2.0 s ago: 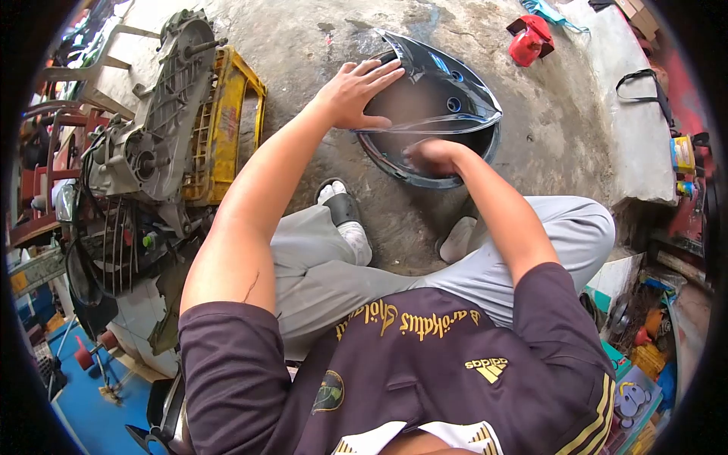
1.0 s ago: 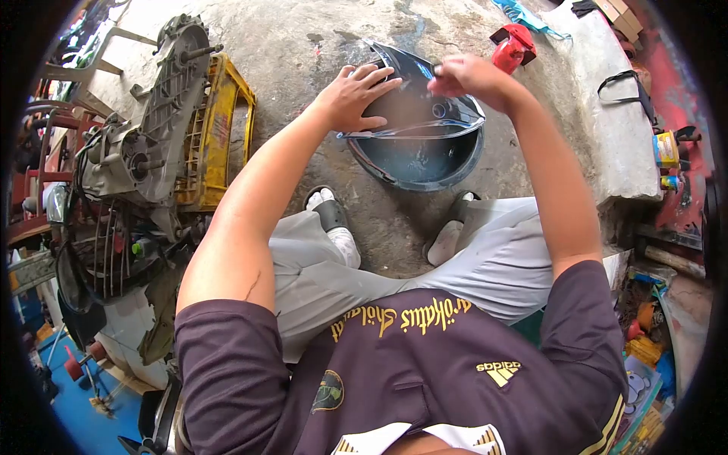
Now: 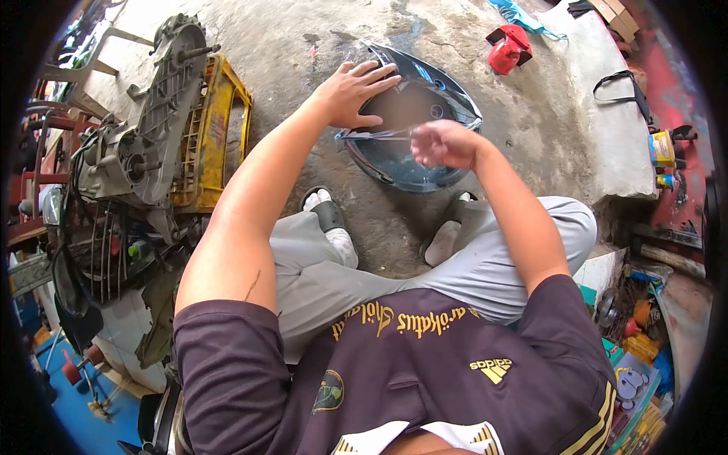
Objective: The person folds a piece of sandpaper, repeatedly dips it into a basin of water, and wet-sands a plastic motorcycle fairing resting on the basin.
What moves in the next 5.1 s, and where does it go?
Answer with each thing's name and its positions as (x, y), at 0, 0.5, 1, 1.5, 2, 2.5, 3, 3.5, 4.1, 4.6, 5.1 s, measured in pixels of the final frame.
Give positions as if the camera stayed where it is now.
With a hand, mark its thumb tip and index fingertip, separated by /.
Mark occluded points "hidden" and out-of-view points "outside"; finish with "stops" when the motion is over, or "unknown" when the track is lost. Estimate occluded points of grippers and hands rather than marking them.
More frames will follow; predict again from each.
black plastic motorcycle fairing: (407, 99) (409, 102) (407, 101) (410, 101) (414, 104) (414, 103) (414, 101) (415, 100) (417, 100) (419, 97) (425, 98)
small folded piece of sandpaper: (414, 134) (446, 62) (448, 78) (450, 94) (451, 110) (478, 70) (446, 107) (410, 149) (470, 25) (465, 99) (468, 131)
right hand: (414, 129)/(414, 141) (444, 58)/(440, 71) (440, 123)/(440, 134) (384, 150)/(387, 159) (448, 108)/(449, 120) (477, 69)/(472, 78) (421, 161)/(426, 163) (408, 146)/(412, 155) (470, 28)/(464, 31) (470, 112)/(472, 112) (467, 136)/(473, 132)

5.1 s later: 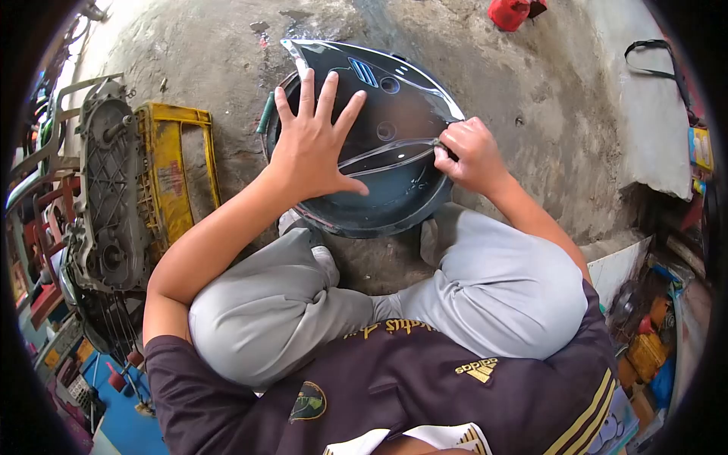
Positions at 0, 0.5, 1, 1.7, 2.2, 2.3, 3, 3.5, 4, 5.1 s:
small folded piece of sandpaper: (441, 146) (448, 93) (459, 108) (450, 92) (452, 87) (448, 91) (450, 90) (435, 116) (419, 145) (457, 97)
left hand: (359, 177)/(369, 98) (386, 155)/(413, 87) (392, 146)/(399, 79) stops
right hand: (440, 154)/(449, 147) (446, 96)/(449, 92) (460, 114)/(463, 107) (451, 100)/(456, 99) (452, 94)/(456, 94) (453, 97)/(455, 98) (448, 103)/(456, 103) (432, 139)/(442, 135) (427, 152)/(434, 150) (458, 108)/(465, 110)

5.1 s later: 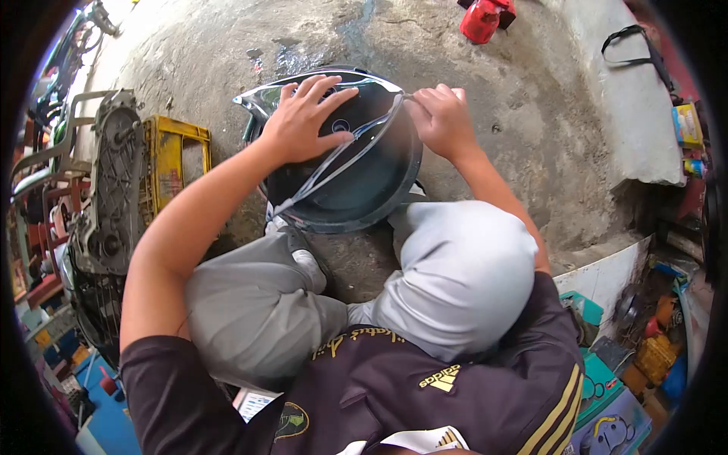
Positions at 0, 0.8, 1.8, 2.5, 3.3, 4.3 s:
black plastic motorcycle fairing: (318, 127) (299, 150) (307, 141) (311, 135) hidden hidden
small folded piece of sandpaper: (407, 97) (524, 67) (342, 185) (370, 150) stops
left hand: (347, 136)/(356, 88) (287, 144)/(294, 93) (314, 163)/(336, 98) (311, 171)/(326, 111) unknown
right hand: (408, 106)/(416, 108) (523, 77)/(522, 57) (340, 191)/(345, 191) (370, 157)/(373, 149) (364, 153)/(364, 147) (363, 153)/(368, 151)

